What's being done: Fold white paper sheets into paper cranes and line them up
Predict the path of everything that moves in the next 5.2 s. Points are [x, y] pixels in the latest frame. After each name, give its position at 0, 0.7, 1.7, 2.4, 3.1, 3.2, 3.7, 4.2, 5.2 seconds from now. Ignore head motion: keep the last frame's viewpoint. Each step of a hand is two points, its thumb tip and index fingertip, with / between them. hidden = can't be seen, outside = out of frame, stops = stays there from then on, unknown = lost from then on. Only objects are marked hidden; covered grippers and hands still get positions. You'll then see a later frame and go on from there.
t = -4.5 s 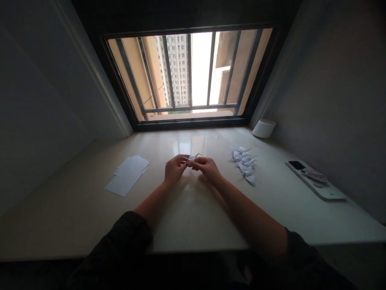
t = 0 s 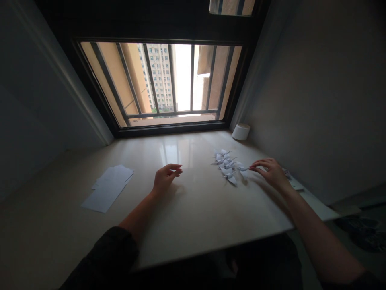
white square paper sheet: [103, 196] [103, 196] [103, 196] [103, 196] [102, 193] [103, 192] [146, 164] [165, 167] [175, 165]
left hand: [180, 171]/[181, 166] [181, 171]/[181, 167] [183, 171]/[182, 167] [161, 158]/[163, 156] [123, 196]/[114, 187] [122, 194]/[115, 188] [136, 155]/[133, 149] [155, 159]/[152, 157] [174, 166]/[170, 157]
right hand: [251, 169]/[252, 167] [248, 170]/[249, 167] [247, 167]/[246, 165] [172, 180]/[170, 179] [165, 189]/[163, 188] [165, 189]/[163, 188] [167, 181]/[165, 167] [173, 179]/[170, 168] [180, 164]/[181, 161]

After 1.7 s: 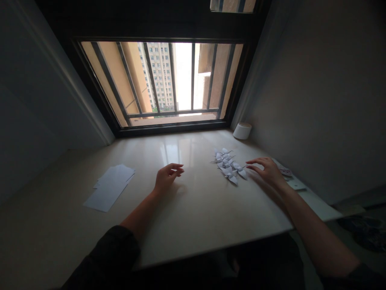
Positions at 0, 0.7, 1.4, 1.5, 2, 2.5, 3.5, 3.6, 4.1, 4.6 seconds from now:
white square paper sheet: [104, 195] [104, 195] [104, 192] [105, 191] [146, 163] [165, 166] [175, 164] stops
left hand: [183, 171]/[183, 166] [161, 158]/[164, 155] [124, 195]/[116, 186] [123, 193]/[116, 187] [136, 154]/[134, 149] [156, 158]/[153, 156] [174, 165]/[171, 156] [173, 165]/[171, 157] [172, 164]/[170, 158] [175, 166]/[174, 159]
right hand: [248, 166]/[247, 164] [173, 179]/[171, 178] [166, 188]/[164, 187] [166, 189]/[164, 187] [167, 181]/[166, 166] [174, 178]/[170, 168] [180, 164]/[181, 160] stops

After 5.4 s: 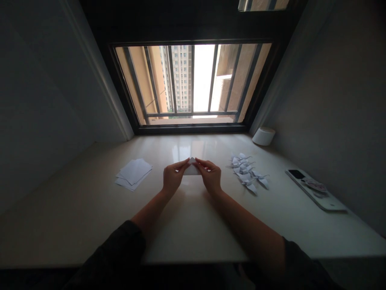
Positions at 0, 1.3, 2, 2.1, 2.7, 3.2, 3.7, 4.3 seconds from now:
white square paper sheet: [192, 167] [190, 164] [194, 164] [194, 164] [192, 164] [188, 163] [187, 163] [193, 158]
left hand: [190, 165]/[189, 159] [185, 161]/[183, 156] [187, 163]/[186, 158] [187, 163]/[186, 158] [185, 163]/[183, 158] [181, 161]/[179, 158] [180, 160]/[178, 158] [194, 167]/[195, 168]
right hand: [196, 163]/[196, 159] [194, 165]/[200, 157] [191, 166]/[191, 170] [190, 167]/[191, 170] [189, 168]/[190, 171] [188, 170]/[189, 174] [187, 170]/[187, 174] [194, 164]/[194, 170]

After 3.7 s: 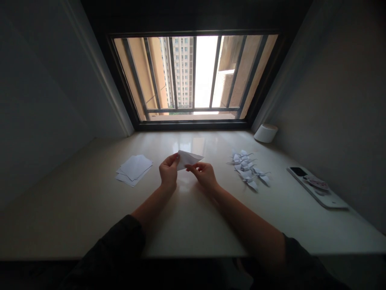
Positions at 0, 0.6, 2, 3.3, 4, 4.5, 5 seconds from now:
white square paper sheet: [187, 160] [194, 154] [193, 154] [191, 152] [191, 153] [189, 153] [189, 155]
left hand: [180, 156]/[178, 154] [195, 163]/[195, 164] [192, 161]/[190, 163] [189, 158]/[190, 161] [186, 158]/[188, 161] [189, 160]/[189, 162] [171, 151]/[173, 154]
right hand: [187, 166]/[187, 171] [194, 160]/[195, 166] [195, 159]/[195, 166] [207, 153]/[206, 157] [199, 157]/[198, 159] [194, 161]/[193, 166] [193, 163]/[193, 170]

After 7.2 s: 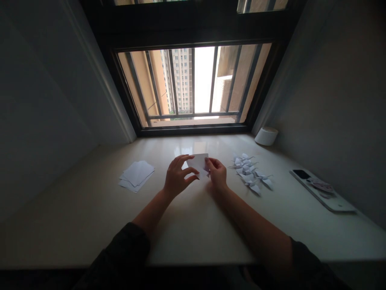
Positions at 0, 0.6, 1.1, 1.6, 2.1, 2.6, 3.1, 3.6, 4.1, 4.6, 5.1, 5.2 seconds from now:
white square paper sheet: [198, 163] [196, 163] [192, 165] [190, 165] [193, 159] [195, 155] [192, 159] [192, 162] [190, 164] [193, 167] [193, 170] [192, 172]
left hand: [199, 176]/[198, 174] [181, 165]/[182, 164] [181, 168]/[183, 162] [179, 164]/[180, 160] [179, 160]/[180, 161] [180, 160]/[181, 159] [181, 159]/[182, 151] [190, 166]/[185, 151] [188, 162]/[184, 155] [193, 167]/[191, 159] [192, 166]/[191, 162] [193, 168]/[191, 164]
right hand: [208, 159]/[207, 160] [208, 163]/[208, 154] [204, 164]/[202, 159] [204, 166]/[201, 160] [205, 164]/[205, 164] [208, 160]/[208, 160] [206, 163]/[206, 162] [204, 165]/[204, 164] [203, 166]/[203, 161] [200, 168]/[198, 160] [200, 168]/[198, 161] [200, 170]/[197, 164]

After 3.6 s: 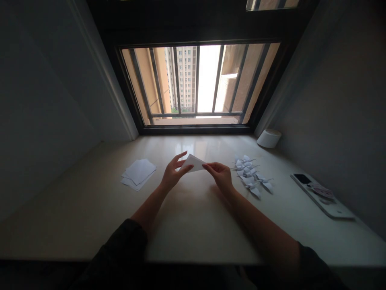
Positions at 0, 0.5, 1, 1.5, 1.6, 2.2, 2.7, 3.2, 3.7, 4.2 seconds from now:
white square paper sheet: [194, 163] [192, 165] [195, 168] [194, 171] [193, 173] [198, 167] [194, 166] [196, 167] [198, 162] [199, 162]
left hand: [192, 167]/[187, 152] [189, 163]/[186, 156] [194, 169]/[192, 160] [193, 168]/[192, 163] [194, 169]/[193, 165] [193, 167]/[192, 167] [190, 165]/[189, 168] [192, 166]/[191, 167] [199, 172]/[200, 173] [200, 173]/[200, 173]
right hand: [205, 167]/[205, 166] [204, 167]/[204, 162] [201, 169]/[200, 162] [201, 169]/[200, 163] [201, 171]/[198, 165] [197, 169]/[196, 170] [197, 169]/[196, 173] [199, 170]/[202, 175] [202, 166]/[203, 174] [209, 161]/[210, 166]

